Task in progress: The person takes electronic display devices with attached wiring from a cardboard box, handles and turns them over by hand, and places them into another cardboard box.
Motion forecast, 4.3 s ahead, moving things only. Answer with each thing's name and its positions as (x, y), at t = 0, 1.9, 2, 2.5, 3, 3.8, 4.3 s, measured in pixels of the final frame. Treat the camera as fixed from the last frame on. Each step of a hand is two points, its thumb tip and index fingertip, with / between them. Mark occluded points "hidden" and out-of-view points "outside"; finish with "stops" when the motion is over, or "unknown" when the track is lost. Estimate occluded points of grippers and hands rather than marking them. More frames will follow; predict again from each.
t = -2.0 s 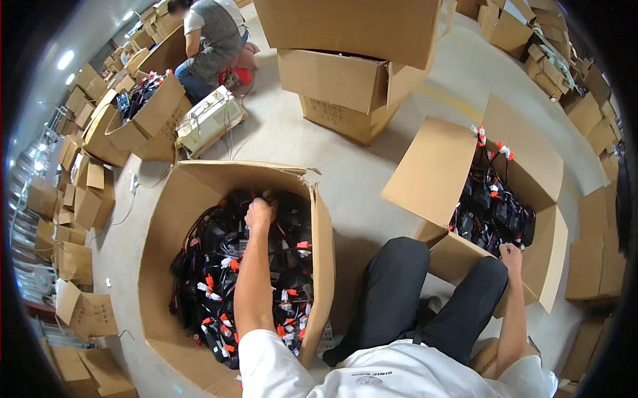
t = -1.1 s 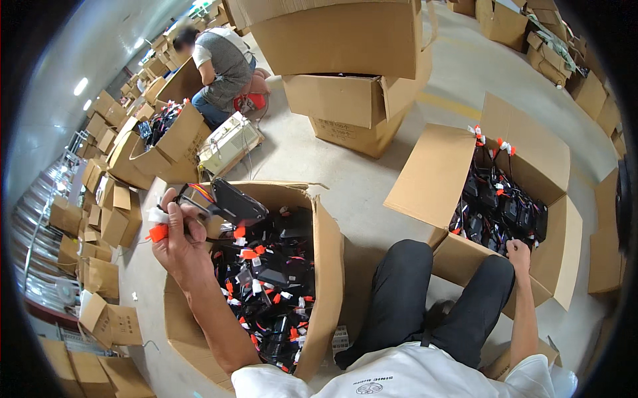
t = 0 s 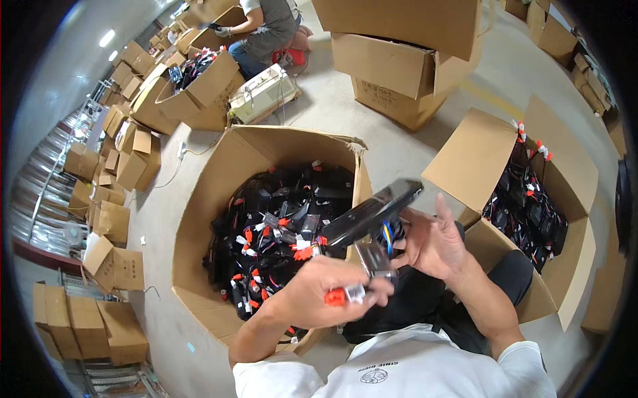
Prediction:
black display unit with wiring: (371, 213) (237, 196) (266, 191) (474, 218) (499, 236) (503, 255) (535, 256)
black display unit with wiring: hidden (475, 218) (481, 204) (515, 223) (510, 237) (478, 271) (497, 270)
left hand: (374, 300)/(385, 291) (247, 184)/(252, 172) (268, 180)/(273, 162) (458, 213)/(459, 198) (471, 227)/(471, 218) (476, 250)/(467, 240) (510, 265)/(499, 249)
right hand: (437, 192)/(389, 210) (499, 239)/(496, 216) (502, 234)/(505, 208) (508, 269)/(531, 239) (481, 286)/(535, 261) (517, 284)/(526, 252) (548, 289)/(555, 249)

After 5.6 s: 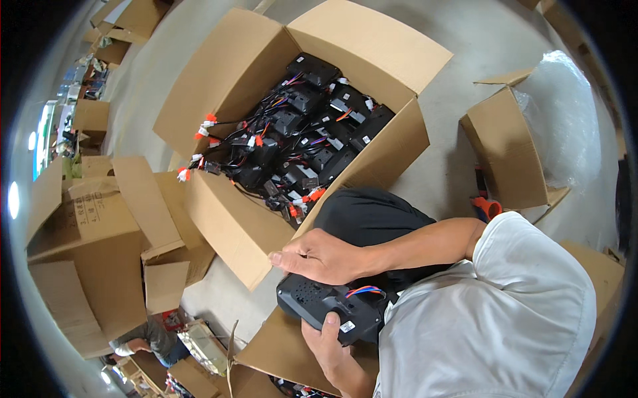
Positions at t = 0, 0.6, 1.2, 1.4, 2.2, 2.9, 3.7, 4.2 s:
black display unit with wiring: (327, 308) (215, 271) (348, 104) (353, 109) (313, 116) hidden hidden hidden
left hand: (332, 315)/(317, 295) (204, 287)/(208, 263) (348, 104)/(347, 100) (354, 107)/(349, 110) (351, 106)/(346, 109) outside (327, 394)/(317, 397) outside
right hand: (278, 261)/(289, 272) (357, 232)/(328, 226) (341, 69)/(338, 45) (340, 70)/(341, 47) (347, 73)/(338, 49) (368, 47)/(354, 33) (400, 78)/(410, 75) (403, 92)/(404, 89)

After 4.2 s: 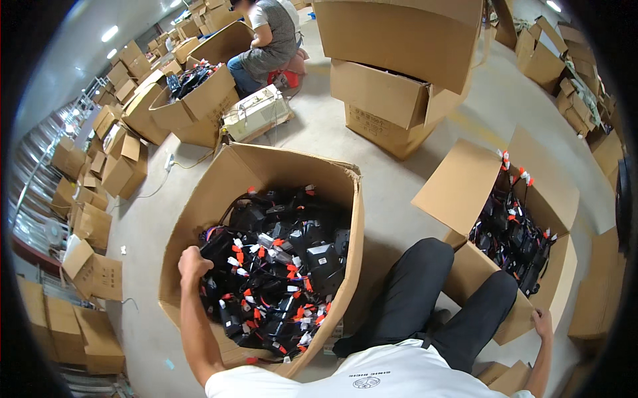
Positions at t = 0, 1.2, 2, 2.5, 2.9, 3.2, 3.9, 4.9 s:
black display unit with wiring: (215, 250) (450, 212) hidden hidden hidden hidden (474, 237) hidden
black display unit with wiring: hidden (492, 251) (445, 273) (447, 285) (441, 294) (438, 297) (464, 264) (521, 248)
left hand: (209, 264)/(203, 255) (435, 201)/(440, 204) (437, 257)/(434, 241) (440, 257)/(444, 258) (441, 259)/(445, 267) (439, 264)/(441, 272) (469, 306)/(470, 278) (514, 247)/(508, 247)
right hand: (535, 314)/(535, 314) (517, 258)/(517, 242) (492, 294)/(484, 279) (485, 278)/(480, 271) (482, 283)/(472, 284) (477, 285)/(470, 283) (491, 301)/(483, 279) (564, 259)/(565, 257)

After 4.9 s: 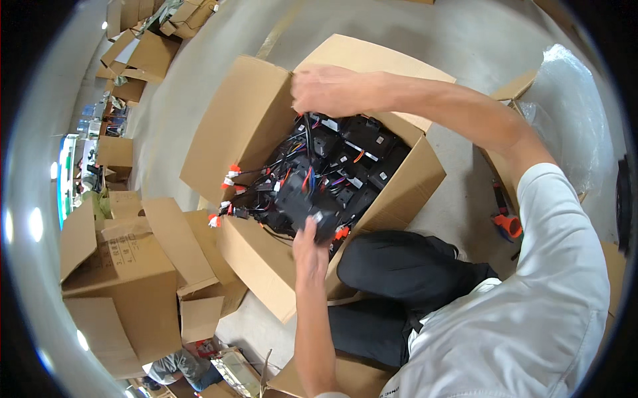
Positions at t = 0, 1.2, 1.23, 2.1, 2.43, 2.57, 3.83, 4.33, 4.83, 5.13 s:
black display unit with wiring: (310, 206) (337, 194) stops
black display unit with wiring: hidden hidden hidden hidden (315, 380) (284, 395) (367, 377) (367, 382) (343, 368) (333, 377)
black display unit with wiring: hidden hidden hidden hidden hidden hidden hidden (332, 385) (319, 387) (324, 384)
left hand: (309, 220)/(313, 214) (333, 181)/(336, 190) (331, 179)/(335, 184) (309, 378)/(315, 383) (308, 385)/(311, 386) outside (335, 378)/(341, 372) (323, 391)/(315, 383) (346, 393)/(329, 396) (365, 388)/(333, 397)
right hand: (318, 114)/(315, 110) (352, 108)/(337, 93) (364, 101)/(348, 84) (377, 118)/(377, 109) (388, 143)/(397, 136) (382, 153)/(388, 145) (365, 385)/(345, 376) (382, 390)/(375, 384) (330, 365)/(333, 372) (330, 369)/(327, 379)

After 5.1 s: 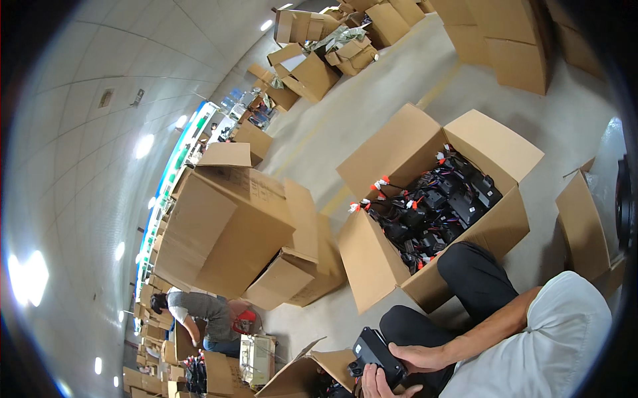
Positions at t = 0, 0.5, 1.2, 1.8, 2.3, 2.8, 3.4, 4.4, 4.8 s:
black display unit with wiring: (390, 354) (363, 338) (307, 298) (362, 273) hidden hidden hidden hidden hidden
black display unit with wiring: (377, 359) (359, 347) (322, 319) (381, 283) (354, 249) (438, 217) (434, 224) (443, 220) (443, 220)
left hand: (410, 378)/(380, 370) outside (305, 346)/(273, 335) (353, 313)/(324, 303) (347, 269)/(347, 259) (441, 224)/(438, 225) (438, 231)/(437, 239) (333, 392)/outside (350, 378)/(334, 387)
right hand: (391, 346)/(377, 363) (406, 343)/(397, 344) (358, 285)/(343, 272) (386, 266)/(381, 243) (427, 286)/(412, 286) (444, 175)/(446, 175) (456, 237)/(439, 224) (466, 214)/(461, 207) (464, 205)/(468, 203)

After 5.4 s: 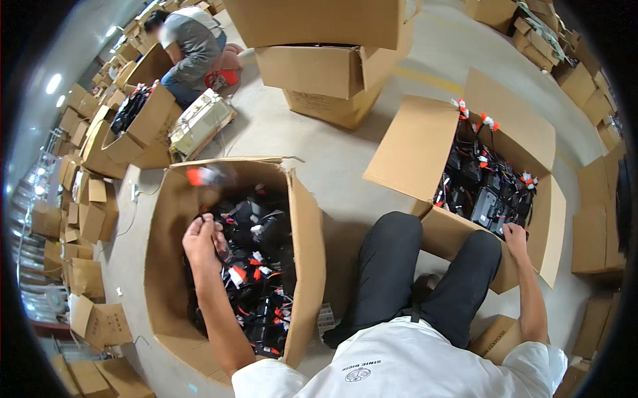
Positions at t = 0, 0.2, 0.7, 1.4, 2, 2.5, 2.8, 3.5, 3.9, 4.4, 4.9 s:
black display unit with wiring: (237, 219) (228, 191) (400, 239) (462, 239) (441, 226) (440, 223) (439, 221) (443, 232) stops
left hand: (211, 217)/(213, 214) (158, 201)/(164, 195) (384, 157)/(385, 154) (449, 252)/(436, 199) (415, 227)/(411, 215) (414, 222)/(412, 211) (410, 220)/(411, 210) (432, 227)/(423, 212) stops
right hand: (505, 225)/(506, 229) (496, 221)/(495, 220) (356, 211)/(355, 180) (482, 160)/(473, 175) (477, 177)/(455, 192) (472, 186)/(454, 193) (468, 186)/(452, 192) (470, 206)/(459, 208) stops

